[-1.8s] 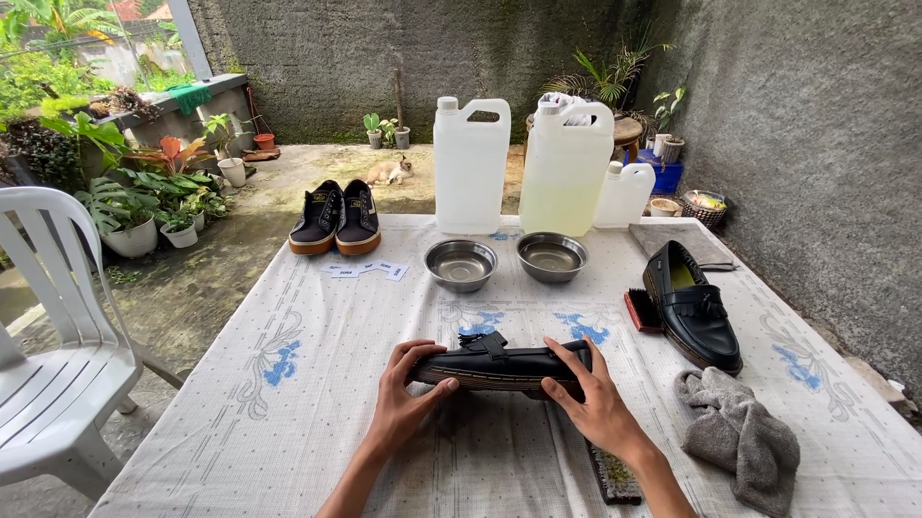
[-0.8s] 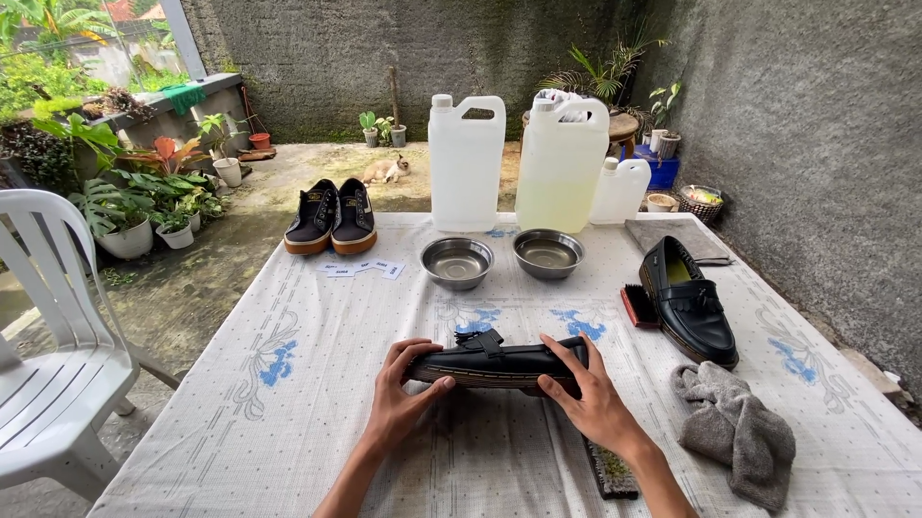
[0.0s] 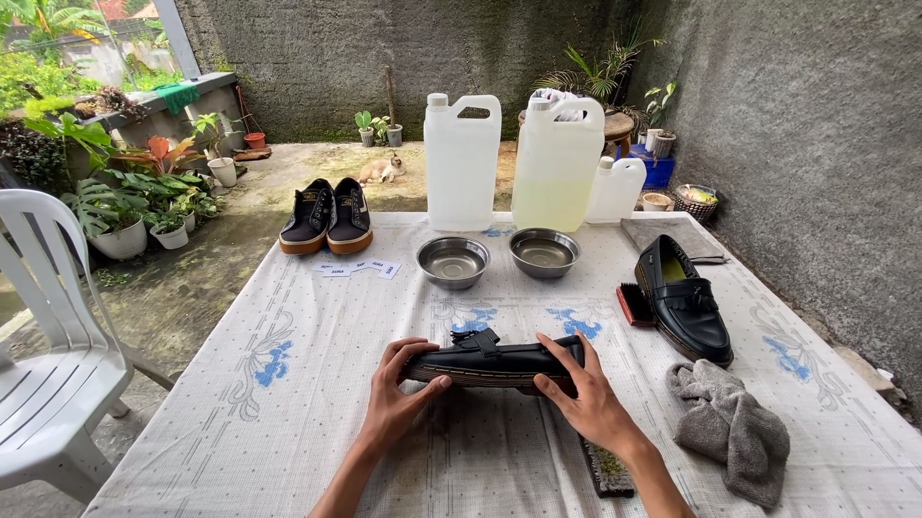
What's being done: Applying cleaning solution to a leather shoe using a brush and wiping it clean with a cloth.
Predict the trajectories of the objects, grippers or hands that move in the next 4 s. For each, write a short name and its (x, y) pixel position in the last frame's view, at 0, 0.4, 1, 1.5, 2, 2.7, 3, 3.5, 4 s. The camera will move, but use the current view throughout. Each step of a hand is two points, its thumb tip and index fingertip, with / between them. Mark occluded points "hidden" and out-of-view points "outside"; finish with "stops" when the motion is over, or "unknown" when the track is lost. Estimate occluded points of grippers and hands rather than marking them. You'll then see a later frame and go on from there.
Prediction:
left hand: (447, 379)/(439, 351) (448, 379)/(438, 351) (447, 379)/(439, 351) (450, 379)/(444, 350) (455, 382)/(456, 352) (455, 384)/(459, 351) (454, 378)/(450, 342) stops
right hand: (543, 378)/(542, 333) (543, 378)/(540, 335) (541, 376)/(541, 335) (533, 383)/(530, 339) (526, 393)/(525, 342) (541, 376)/(533, 334) (533, 379)/(565, 322) (536, 376)/(572, 316) (574, 429)/(626, 377)

